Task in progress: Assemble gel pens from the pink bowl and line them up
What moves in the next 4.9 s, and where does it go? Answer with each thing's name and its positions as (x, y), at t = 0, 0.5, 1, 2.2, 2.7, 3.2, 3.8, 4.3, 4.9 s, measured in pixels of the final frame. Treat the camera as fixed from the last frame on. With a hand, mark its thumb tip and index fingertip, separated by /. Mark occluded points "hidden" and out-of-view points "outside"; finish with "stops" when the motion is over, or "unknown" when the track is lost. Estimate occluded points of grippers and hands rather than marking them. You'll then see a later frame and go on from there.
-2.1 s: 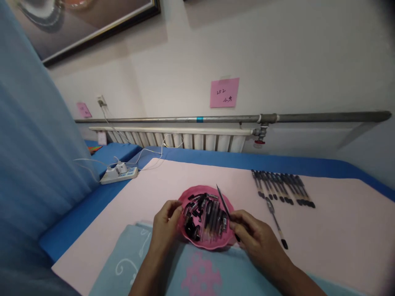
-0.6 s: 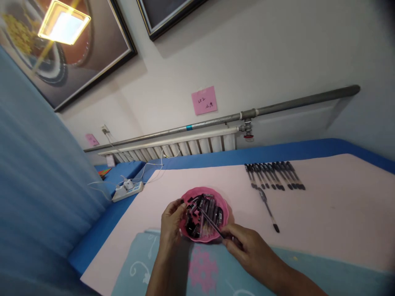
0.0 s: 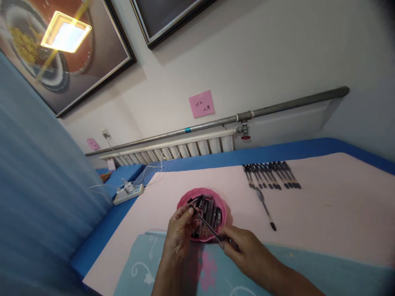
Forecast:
black gel pen: (212, 230) (215, 235) (218, 238) (229, 216) (230, 217) (228, 218) (228, 221) (219, 225) (215, 231)
black rubber pen grip: (194, 210) (199, 213) (204, 218) (219, 199) (220, 200) (217, 202) (216, 204) (208, 212) (205, 218)
left hand: (195, 207)/(192, 206) (201, 213)/(199, 211) (207, 218)/(206, 218) (179, 197)/(180, 196) (198, 215)/(201, 218) (194, 213)/(196, 213) (198, 213)/(200, 214) (195, 203)/(195, 203) (197, 206)/(195, 205)
right hand: (223, 241)/(221, 246) (220, 242)/(220, 249) (219, 241)/(221, 247) (230, 216)/(230, 223) (230, 219)/(228, 223) (228, 220)/(228, 225) (228, 222)/(225, 225) (222, 230)/(221, 236) (220, 238)/(221, 244)

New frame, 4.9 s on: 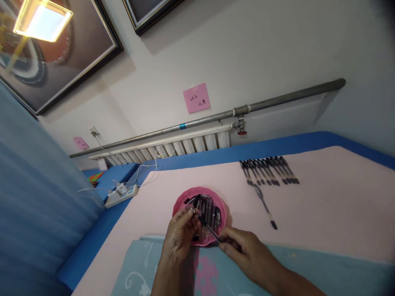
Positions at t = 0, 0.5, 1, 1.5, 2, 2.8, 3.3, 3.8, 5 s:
black gel pen: (215, 235) (216, 235) (216, 235) (216, 236) (216, 237) (218, 240) (233, 213) (233, 212) (218, 227)
black rubber pen grip: (203, 221) (204, 220) (203, 220) (203, 220) (203, 221) (204, 220) (221, 193) (221, 194) (208, 215)
silver pen tip: (194, 210) (198, 212) (199, 214) (199, 214) (198, 215) (199, 214) (218, 186) (218, 187) (203, 210)
left hand: (195, 209)/(193, 207) (199, 211)/(197, 210) (199, 210)/(198, 211) (198, 209)/(194, 206) (200, 211)/(194, 204) (201, 211)/(198, 203) (220, 215)/(218, 216) (211, 208)/(207, 208) (200, 204)/(195, 204)
right hand: (221, 243)/(222, 249) (222, 242)/(221, 247) (220, 241)/(220, 248) (219, 241)/(221, 249) (219, 242)/(221, 250) (222, 242)/(223, 251) (235, 213)/(239, 222) (235, 215)/(238, 224) (227, 236)/(229, 243)

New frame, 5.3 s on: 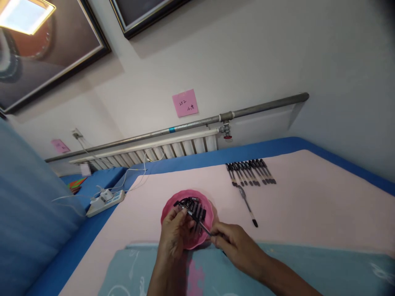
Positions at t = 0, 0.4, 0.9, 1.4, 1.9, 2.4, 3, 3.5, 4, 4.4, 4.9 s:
black gel pen: (206, 229) (204, 229) (209, 224) (252, 206) (202, 197) stops
clear and black pen cap: (184, 208) (185, 209) (197, 209) (250, 195) (244, 191) stops
clear pen barrel: hidden hidden hidden hidden hidden hidden hidden (183, 209) (172, 207) (171, 207) (168, 205)
left hand: (189, 207)/(183, 209) (190, 208)/(184, 209) (200, 214)/(195, 211) (195, 214)/(193, 210) (167, 193)/(167, 191) (158, 198)/(161, 195) (187, 217)/(185, 219) (181, 211)/(184, 214) (172, 201)/(172, 207) (171, 199)/(171, 207) (168, 197)/(168, 203)
right hand: (212, 237)/(214, 244) (212, 236)/(215, 243) (217, 229)/(217, 234) (265, 211)/(266, 218) (259, 202)/(261, 209) (212, 196)/(214, 201) (195, 189)/(196, 195) (203, 210)/(201, 218) (184, 218)/(182, 222) (188, 220)/(187, 224) (186, 218)/(186, 225)

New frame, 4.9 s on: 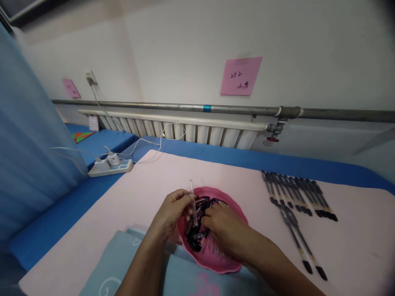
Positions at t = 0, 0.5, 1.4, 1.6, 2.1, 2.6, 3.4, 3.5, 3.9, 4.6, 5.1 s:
clear pen barrel: (194, 203) (183, 188) (185, 186) (186, 187) (195, 195) (197, 201) (201, 206) (199, 203) (184, 201) (183, 189) (184, 188)
black ink refill: hidden (213, 199) (219, 191) (215, 191) (236, 178) (239, 178) (219, 190) (207, 190) (185, 191) (176, 184) (176, 184)
left hand: (196, 193)/(194, 200) (181, 183)/(181, 186) (186, 184)/(185, 179) (188, 187)/(190, 179) (198, 191)/(204, 192) (205, 196)/(210, 201) (205, 200)/(209, 205) (201, 195)/(205, 201) (188, 188)/(192, 185) (182, 183)/(179, 183) (184, 183)/(179, 183)
right hand: (210, 224)/(207, 231) (223, 198)/(219, 198) (216, 192)/(211, 177) (214, 193)/(209, 181) (230, 178)/(223, 179) (233, 179)/(226, 180) (215, 191)/(211, 197) (215, 190)/(209, 191) unknown

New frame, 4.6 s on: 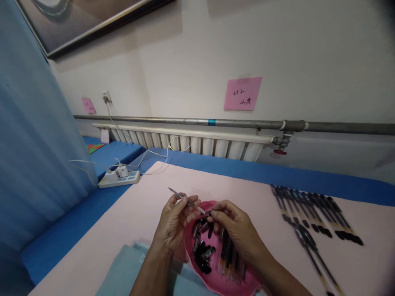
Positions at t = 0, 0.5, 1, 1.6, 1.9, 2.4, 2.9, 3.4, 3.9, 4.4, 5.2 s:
clear pen barrel: (189, 203) (190, 202) (192, 205) (193, 205) (192, 205) (192, 206) (191, 205) (190, 206) (186, 204) (181, 209) (195, 212)
black ink refill: (183, 198) (183, 198) (184, 200) (186, 201) (185, 201) (185, 201) (185, 200) (185, 200) (182, 198) (179, 200) (197, 203)
black pen end plug: (209, 214) (208, 211) (210, 212) (212, 214) (210, 214) (210, 215) (207, 217) (205, 220) (199, 223) (184, 228) hidden
left hand: (189, 197)/(185, 197) (190, 197)/(185, 197) (192, 198)/(188, 200) (192, 199)/(190, 201) (191, 199)/(188, 201) (192, 199)/(188, 201) (194, 199)/(187, 202) (194, 200)/(188, 203) (189, 196)/(187, 198) (186, 194)/(184, 195) (202, 205)/(203, 205)
right hand: (212, 210)/(213, 212) (211, 209)/(213, 210) (212, 212)/(210, 211) (209, 215)/(209, 217) (210, 218)/(208, 218) (210, 220)/(208, 223) (208, 221)/(208, 227) (206, 223)/(203, 225) (207, 226)/(203, 228) (212, 236)/(206, 243) (216, 210)/(212, 207)

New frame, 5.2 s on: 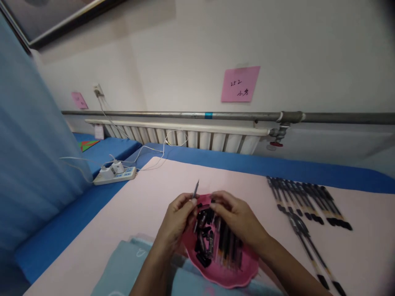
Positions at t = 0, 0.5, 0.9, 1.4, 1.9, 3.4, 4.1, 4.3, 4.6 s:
clear pen barrel: (192, 206) (207, 213) (203, 219) (201, 223) (182, 213) (185, 214) (197, 224) (197, 226) (199, 228)
black ink refill: (194, 197) (210, 206) (206, 212) (195, 208) (185, 204) (189, 206) hidden hidden hidden
black rubber pen grip: (212, 200) (219, 193) (213, 200) (200, 199) (187, 198) (192, 198) (209, 212) stops
left hand: (198, 199)/(200, 198) (213, 213)/(215, 212) (206, 203)/(209, 212) (206, 200)/(210, 201) (190, 192)/(193, 192) (193, 196)/(194, 202) (210, 212)/(207, 220) (209, 213)/(208, 220) (210, 214)/(210, 219)
right hand: (213, 203)/(209, 200) (220, 192)/(219, 186) (214, 198)/(214, 188) (204, 210)/(203, 196) (209, 218)/(202, 221) (207, 218)/(200, 221) (217, 205)/(216, 204) (217, 207)/(215, 198) (218, 206)/(216, 194)

